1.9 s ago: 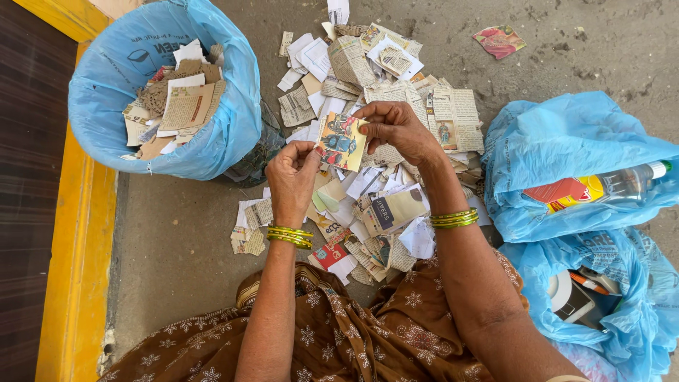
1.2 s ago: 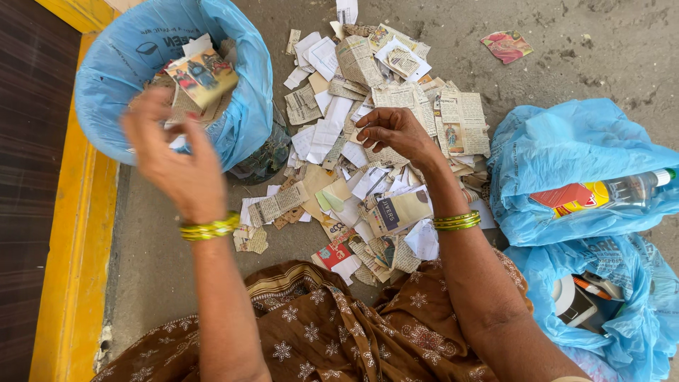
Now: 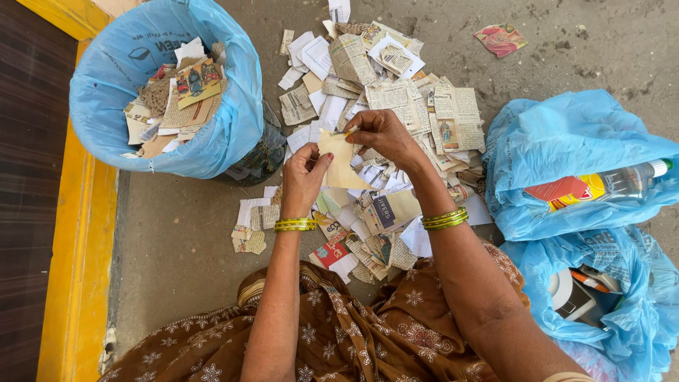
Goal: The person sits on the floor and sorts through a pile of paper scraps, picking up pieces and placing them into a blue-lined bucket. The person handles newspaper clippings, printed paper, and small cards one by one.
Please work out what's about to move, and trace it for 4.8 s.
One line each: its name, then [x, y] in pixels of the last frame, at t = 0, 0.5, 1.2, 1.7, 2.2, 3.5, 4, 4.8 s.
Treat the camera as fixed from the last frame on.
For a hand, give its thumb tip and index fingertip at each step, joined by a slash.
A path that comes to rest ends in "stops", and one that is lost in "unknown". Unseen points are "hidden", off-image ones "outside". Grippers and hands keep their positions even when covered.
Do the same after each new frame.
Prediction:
cream newspaper scrap: [339, 161] [327, 144] [230, 121] [205, 97] stops
newspaper piece with brown and yellow headline strip: [456, 119] [456, 119] [456, 119] [456, 119] [456, 119] [456, 119] [456, 119] [451, 102]
pile of paper scraps: [373, 164] [373, 164] [373, 164] [373, 164] [372, 166] [368, 165] [371, 165] [384, 154]
left hand: [329, 155]/[326, 156] [313, 147]/[320, 144] [212, 121]/[197, 113] [289, 152]/[290, 144] [325, 194]/[303, 178] [329, 147]/[309, 141] [354, 183]/[343, 170] [345, 113]/[338, 90]
right hand: [348, 139]/[345, 136] [352, 145]/[353, 146] [350, 130]/[346, 119] [344, 150]/[338, 142] [345, 154]/[338, 145] [355, 148]/[348, 138] [357, 154]/[351, 143] [429, 117]/[454, 105]

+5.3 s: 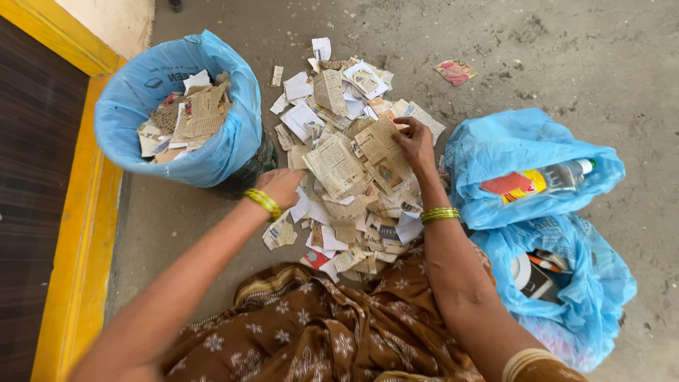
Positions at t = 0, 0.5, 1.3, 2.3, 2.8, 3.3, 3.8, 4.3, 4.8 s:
newspaper piece with brown and yellow headline strip: [384, 152] [378, 166] [314, 225] [221, 289] [215, 223] [218, 221] [186, 121] [184, 138] [184, 138]
torn beige newspaper half: hidden hidden hidden [281, 266] [312, 198] [288, 233] stops
left hand: [292, 190]/[300, 176] [196, 314]/[206, 266] [299, 221]/[284, 162] [251, 228]/[242, 231] [185, 179]/[194, 180] [184, 182]/[194, 183] [83, 168]/[62, 145] [140, 172]/[131, 151] [209, 189]/[217, 177]
right hand: [395, 135]/[396, 121] [384, 192]/[380, 170] [368, 195]/[361, 187] [260, 232]/[267, 223] [327, 153]/[329, 150] [295, 164]/[288, 151] [193, 106]/[194, 96] [264, 244]/[258, 224] [334, 319]/[324, 302]

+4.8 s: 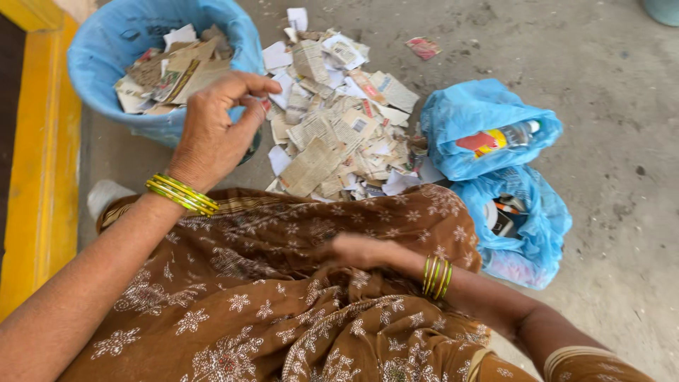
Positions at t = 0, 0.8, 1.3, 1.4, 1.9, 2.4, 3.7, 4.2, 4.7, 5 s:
left hand: [262, 104]/[272, 91] [311, 164]/[323, 155] [344, 175]/[352, 167] [335, 176]/[342, 169] [328, 180]/[338, 175] [320, 180]/[326, 174] [132, 209]/[104, 199] [34, 152]/[22, 154] [133, 134]/[128, 131] [87, 111]/[80, 101]
right hand: [333, 266]/[319, 255] [337, 203]/[346, 202] [345, 260]/[348, 252] [361, 217]/[365, 207] [391, 138]/[408, 135] [369, 224]/[368, 206] [342, 240]/[332, 229] [293, 239]/[294, 234] [291, 243]/[284, 230] [270, 249]/[254, 235]

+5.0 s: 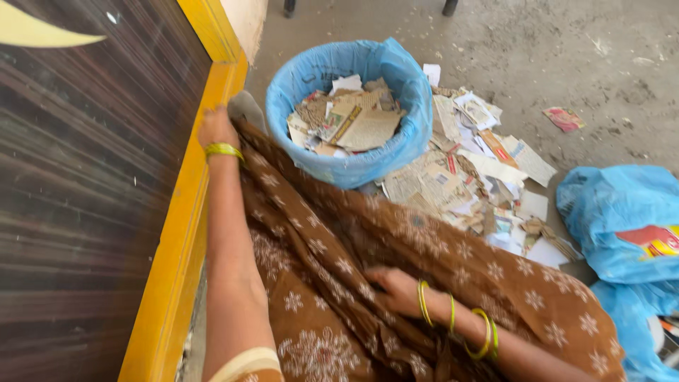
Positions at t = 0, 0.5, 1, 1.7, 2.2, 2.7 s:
left hand: [221, 117]/[218, 107] [277, 170]/[269, 139] outside [380, 282]/[375, 282] [277, 207]/[271, 192] [261, 140]/[251, 135]
right hand: [369, 297]/[354, 277] [346, 279]/[344, 251] [435, 265]/[428, 250] [438, 314]/[429, 306] [408, 260]/[401, 236] [412, 249]/[406, 226]

